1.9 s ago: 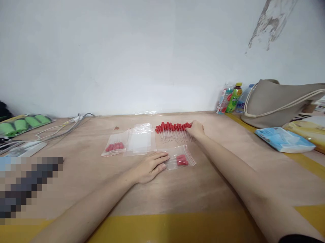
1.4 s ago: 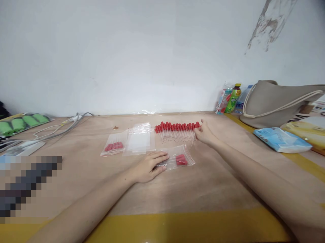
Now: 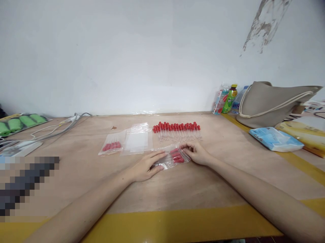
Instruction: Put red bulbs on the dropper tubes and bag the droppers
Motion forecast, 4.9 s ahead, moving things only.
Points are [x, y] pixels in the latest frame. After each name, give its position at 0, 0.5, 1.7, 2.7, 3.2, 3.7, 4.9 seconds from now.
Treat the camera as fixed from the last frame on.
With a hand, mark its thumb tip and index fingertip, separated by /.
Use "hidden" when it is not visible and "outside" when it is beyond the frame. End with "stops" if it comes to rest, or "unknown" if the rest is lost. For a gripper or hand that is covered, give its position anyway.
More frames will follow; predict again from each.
red-bulb dropper: hidden [194, 129] [182, 146] [176, 151] [173, 150] [171, 154] [172, 149]
right hand: [182, 151]/[179, 150] [194, 128]/[197, 127] [189, 140]/[190, 139] [181, 148]/[181, 146] [178, 147]/[179, 146] [178, 148]/[179, 149] [180, 143]/[184, 146]

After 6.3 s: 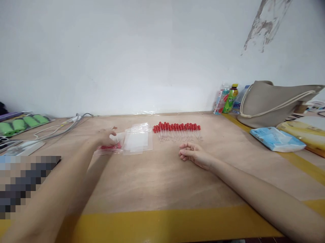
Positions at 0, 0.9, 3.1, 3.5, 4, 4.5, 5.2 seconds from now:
red-bulb dropper: hidden hidden [199, 128] [197, 138] [184, 147] [176, 159] [175, 162]
left hand: [117, 143]/[116, 136] [161, 169]/[169, 157] [161, 168]/[167, 157] [161, 168]/[167, 157] [161, 168]/[167, 153] [161, 168]/[167, 153] [160, 163]/[168, 158]
right hand: [180, 152]/[182, 148] [182, 152]/[181, 150] [197, 127]/[200, 129] [191, 139]/[201, 128] [188, 146]/[189, 145] [184, 162]/[178, 159] [189, 157]/[187, 157]

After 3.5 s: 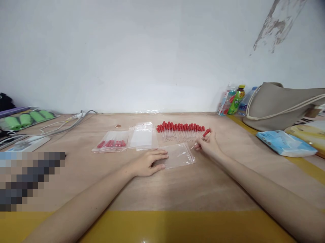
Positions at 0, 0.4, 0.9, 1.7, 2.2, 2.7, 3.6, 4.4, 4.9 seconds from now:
red-bulb dropper: [201, 139] [188, 148] [180, 159] [179, 162] stops
red-bulb dropper: hidden hidden hidden hidden [205, 132] [210, 128] [187, 155] [179, 159] [179, 159]
red-bulb dropper: hidden hidden hidden hidden hidden hidden [216, 137] [226, 141] [230, 143]
right hand: [195, 139]/[206, 129] [192, 146]/[193, 145] [188, 163]/[182, 159] [193, 158]/[191, 158] [204, 130]/[207, 129] [205, 124]/[207, 127] [189, 158]/[188, 156] [224, 135]/[233, 135] [227, 134]/[229, 138]

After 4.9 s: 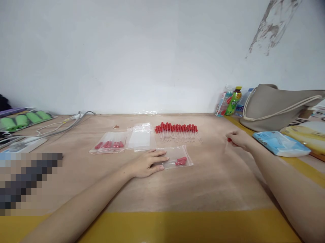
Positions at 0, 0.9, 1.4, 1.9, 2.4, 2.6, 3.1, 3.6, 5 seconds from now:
red-bulb dropper: [227, 144] [182, 151] [174, 156] [172, 159] stops
red-bulb dropper: hidden hidden hidden hidden hidden [196, 133] [200, 132] hidden [172, 157]
left hand: [163, 168]/[170, 158] [163, 168]/[167, 149] [164, 168]/[166, 150] [163, 169]/[168, 156] [163, 167]/[169, 158] [163, 167]/[169, 158] [163, 168]/[169, 158] [164, 168]/[169, 157] [164, 170]/[169, 154]
right hand: [225, 134]/[227, 138] [188, 149]/[189, 148] [185, 157]/[184, 153] [184, 158]/[182, 157] [198, 137]/[199, 136] [200, 132]/[201, 133] [198, 132]/[200, 133] unknown

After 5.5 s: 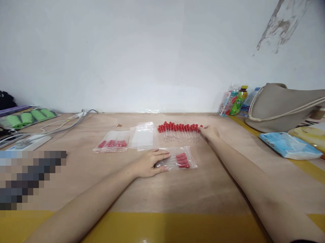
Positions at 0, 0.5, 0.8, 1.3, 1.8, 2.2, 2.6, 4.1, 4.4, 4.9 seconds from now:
clear zip bag: [178, 159] [178, 158] [178, 158] [178, 158] [177, 158] [177, 159] [178, 157] hidden [112, 141] [112, 141]
red-bulb dropper: [201, 131] [210, 128] [204, 142] [189, 148] [178, 153] [175, 154] [175, 153] hidden hidden hidden
right hand: [198, 128]/[202, 130] [208, 122]/[208, 125] [203, 136]/[210, 133] [195, 143]/[198, 143] [185, 148]/[185, 149] [183, 149]/[185, 152] unknown

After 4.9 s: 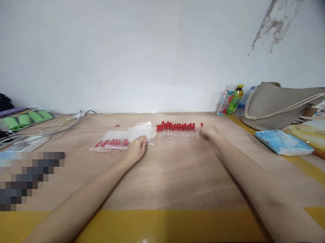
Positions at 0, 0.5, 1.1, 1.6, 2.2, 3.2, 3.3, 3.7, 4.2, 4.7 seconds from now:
clear zip bag: [144, 136] [172, 157] [174, 157] [173, 156] [176, 157] stops
red-bulb dropper: [202, 130] [199, 140] [192, 144] [184, 153] [180, 162] [177, 162] stops
red-bulb dropper: hidden hidden hidden hidden [194, 130] [199, 130] [199, 130] [201, 130] [189, 147] [177, 160]
left hand: [147, 140]/[150, 142] [160, 161]/[166, 154] [168, 168]/[172, 154] [168, 166]/[172, 152] [164, 169]/[169, 156] [164, 168]/[171, 162] [164, 168]/[171, 161] [164, 168]/[171, 162] [164, 168]/[170, 153] [165, 168]/[170, 154]
right hand: [200, 128]/[202, 131] [196, 139]/[204, 131] [192, 140]/[195, 139] [188, 156]/[188, 152] [189, 161]/[185, 164] unknown

